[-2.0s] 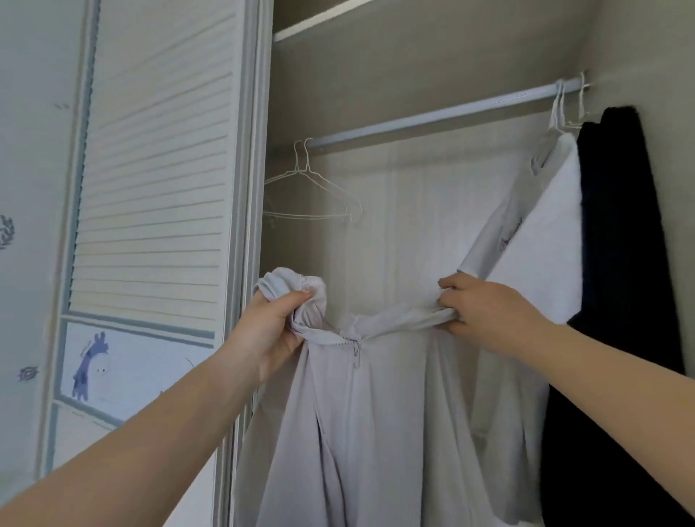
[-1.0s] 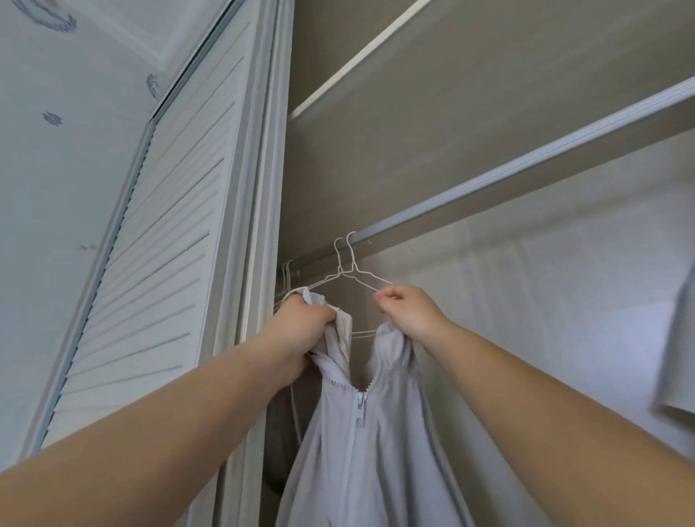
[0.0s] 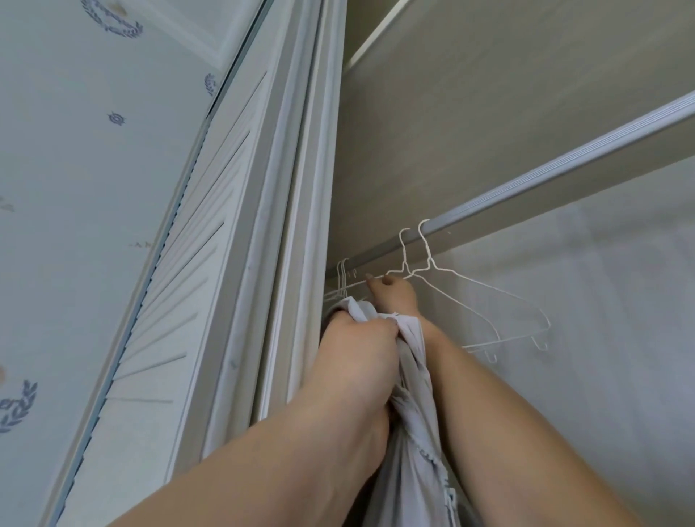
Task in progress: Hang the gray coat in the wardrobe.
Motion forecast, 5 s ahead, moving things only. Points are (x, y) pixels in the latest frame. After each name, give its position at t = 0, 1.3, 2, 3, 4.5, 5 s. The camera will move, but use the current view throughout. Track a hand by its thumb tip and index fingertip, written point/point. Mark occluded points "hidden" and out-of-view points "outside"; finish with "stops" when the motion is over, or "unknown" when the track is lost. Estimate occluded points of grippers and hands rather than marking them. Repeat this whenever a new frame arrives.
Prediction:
light gray zip-up coat: (413, 446) outside hidden hidden hidden hidden
white wire hanger: (445, 304) outside hidden hidden outside hidden
left hand: (391, 320)/(394, 320) outside outside unknown

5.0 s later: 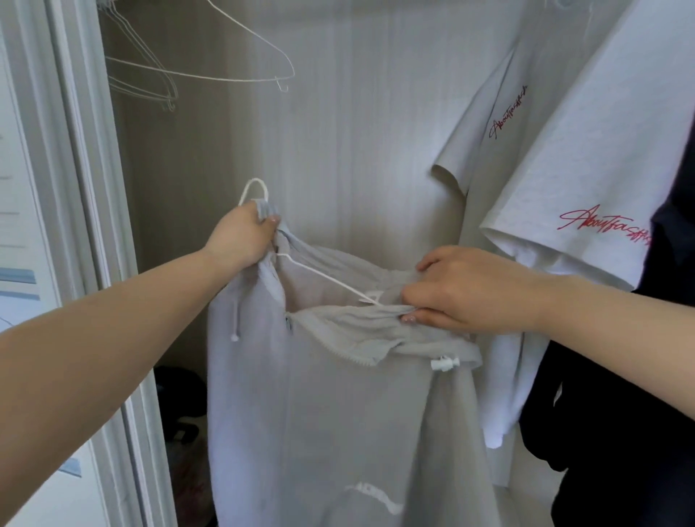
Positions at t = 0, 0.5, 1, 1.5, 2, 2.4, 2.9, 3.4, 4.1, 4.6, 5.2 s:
light gray zip-up coat: (337, 407) (344, 401) (352, 370) (339, 357) (346, 370) (324, 371) (313, 360) (338, 337) (384, 214) (427, 158) (491, 85)
white wire hanger: (304, 272) (326, 255) (366, 212) (358, 225) (346, 223) (322, 219) (317, 224) (323, 175) (374, 28) outside outside
left hand: (274, 211)/(268, 226) (325, 206)/(298, 218) (304, 245)/(307, 253) (289, 250)/(250, 235) (278, 265)/(269, 277) (269, 234)/(271, 245) (270, 230)/(264, 248) (279, 192)/(285, 200) (364, 76)/(352, 65) (439, 3)/(464, 23) outside
right hand: (400, 308)/(423, 304) (377, 269)/(367, 267) (418, 233)/(415, 237) (411, 245)/(391, 236) (410, 239)/(392, 230) (387, 234)/(374, 221) (433, 230)/(429, 240) (398, 198)/(390, 204) (425, 60)/(410, 78) (433, 34)/(427, 41) outside

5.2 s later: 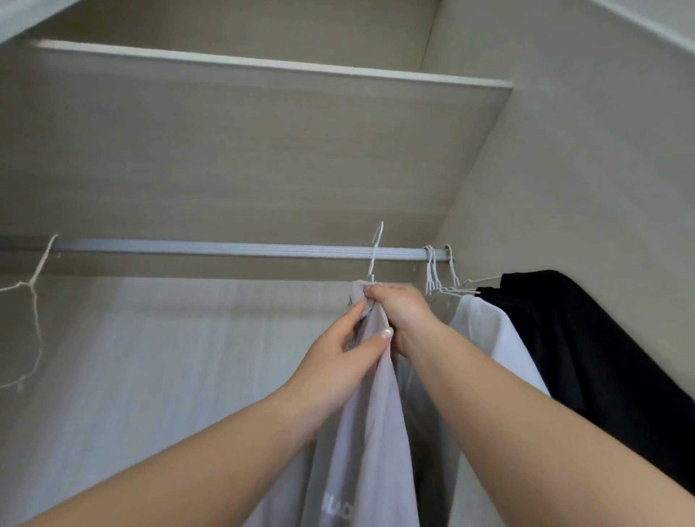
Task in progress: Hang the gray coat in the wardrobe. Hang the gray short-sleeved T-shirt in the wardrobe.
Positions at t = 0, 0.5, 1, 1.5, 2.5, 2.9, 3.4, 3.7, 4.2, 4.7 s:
light gray zip-up coat: (364, 435) (406, 434) (413, 446) outside stops
white wire hanger: (371, 280) (410, 293) (413, 284) (430, 287) hidden hidden hidden hidden hidden hidden
left hand: (387, 329)/(366, 291) (419, 348)/(426, 318) (392, 364)/(398, 345) outside unknown
right hand: (364, 295)/(361, 298) (401, 307)/(401, 315) (414, 286)/(419, 272) (270, 498)/(262, 451) unknown

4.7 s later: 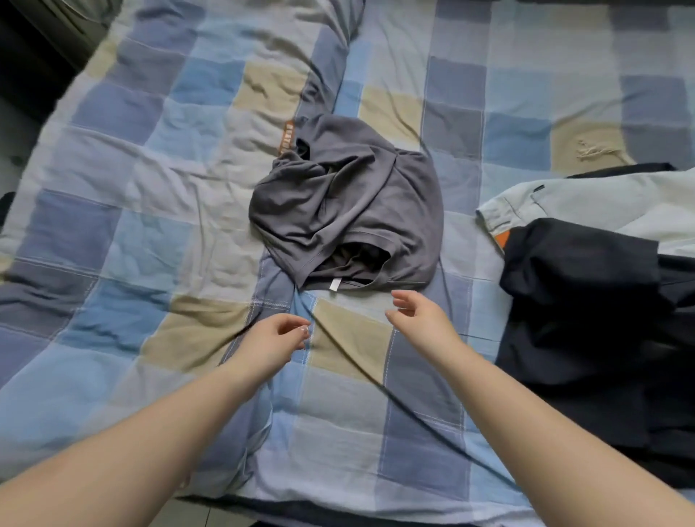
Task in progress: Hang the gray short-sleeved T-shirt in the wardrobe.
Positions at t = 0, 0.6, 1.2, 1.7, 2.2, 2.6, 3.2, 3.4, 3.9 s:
dark gray printed T-shirt: (347, 204) (346, 210) (377, 203) (563, 146) hidden hidden hidden hidden hidden
left hand: (304, 326)/(313, 324) (300, 285)/(303, 272) (316, 249)/(306, 244) unknown
right hand: (384, 311)/(390, 291) (382, 303)/(376, 296) (490, 302)/(488, 296) unknown

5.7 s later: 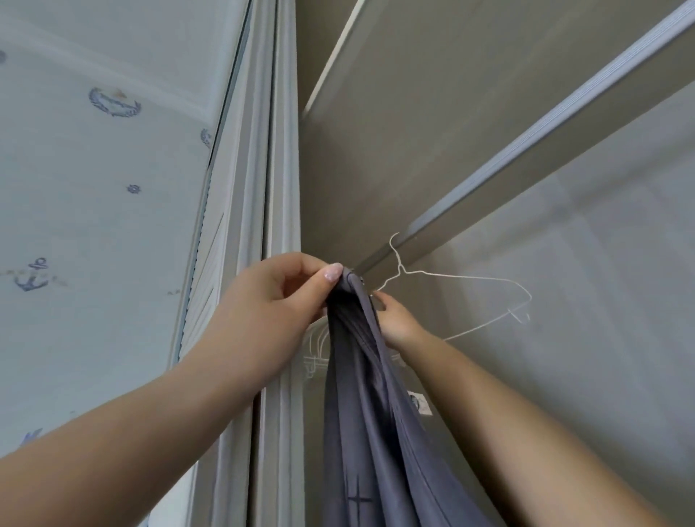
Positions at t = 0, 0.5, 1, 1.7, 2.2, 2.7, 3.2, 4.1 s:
dark gray printed T-shirt: (380, 429) (364, 382) (363, 378) outside hidden hidden hidden hidden
white wire hanger: (424, 299) (419, 298) (415, 297) (482, 314) outside hidden hidden hidden
left hand: (337, 266)/(347, 289) (342, 266)/(347, 293) (338, 265)/(344, 291) (328, 272)/(345, 312) outside outside outside unknown

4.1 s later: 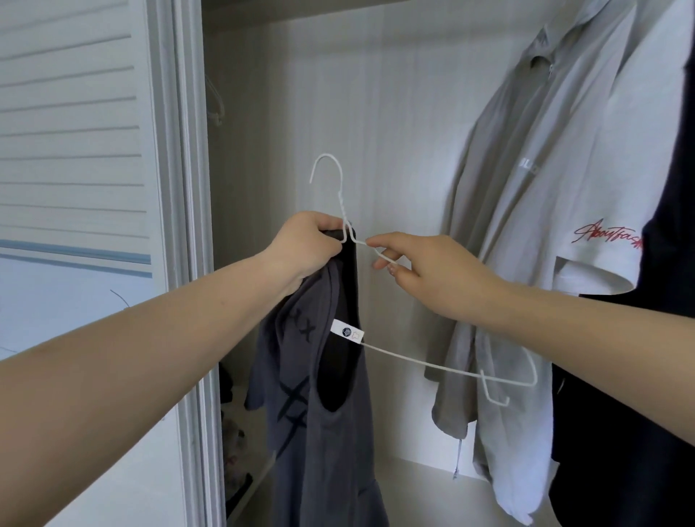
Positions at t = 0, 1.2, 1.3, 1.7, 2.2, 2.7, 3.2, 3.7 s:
dark gray printed T-shirt: (315, 402) (313, 413) (322, 409) (378, 431) (408, 425) (424, 440) (391, 426) (373, 408)
white wire hanger: (375, 299) (327, 278) (326, 280) (334, 290) (385, 268) (406, 302) (411, 270) (393, 268)
left hand: (326, 248)/(354, 228) (273, 218)/(279, 223) (269, 224)/(276, 230) (301, 244)/(306, 251) (390, 250)/(388, 243) (323, 265)/(314, 281) (319, 276)/(325, 285) (307, 277)/(312, 287)
right hand: (393, 263)/(362, 238) (369, 391)/(369, 371) (397, 380)/(414, 371) (463, 352)/(482, 339) (407, 282)/(398, 273) (437, 314)/(405, 298) (445, 279)/(424, 267) (450, 285)/(457, 310)

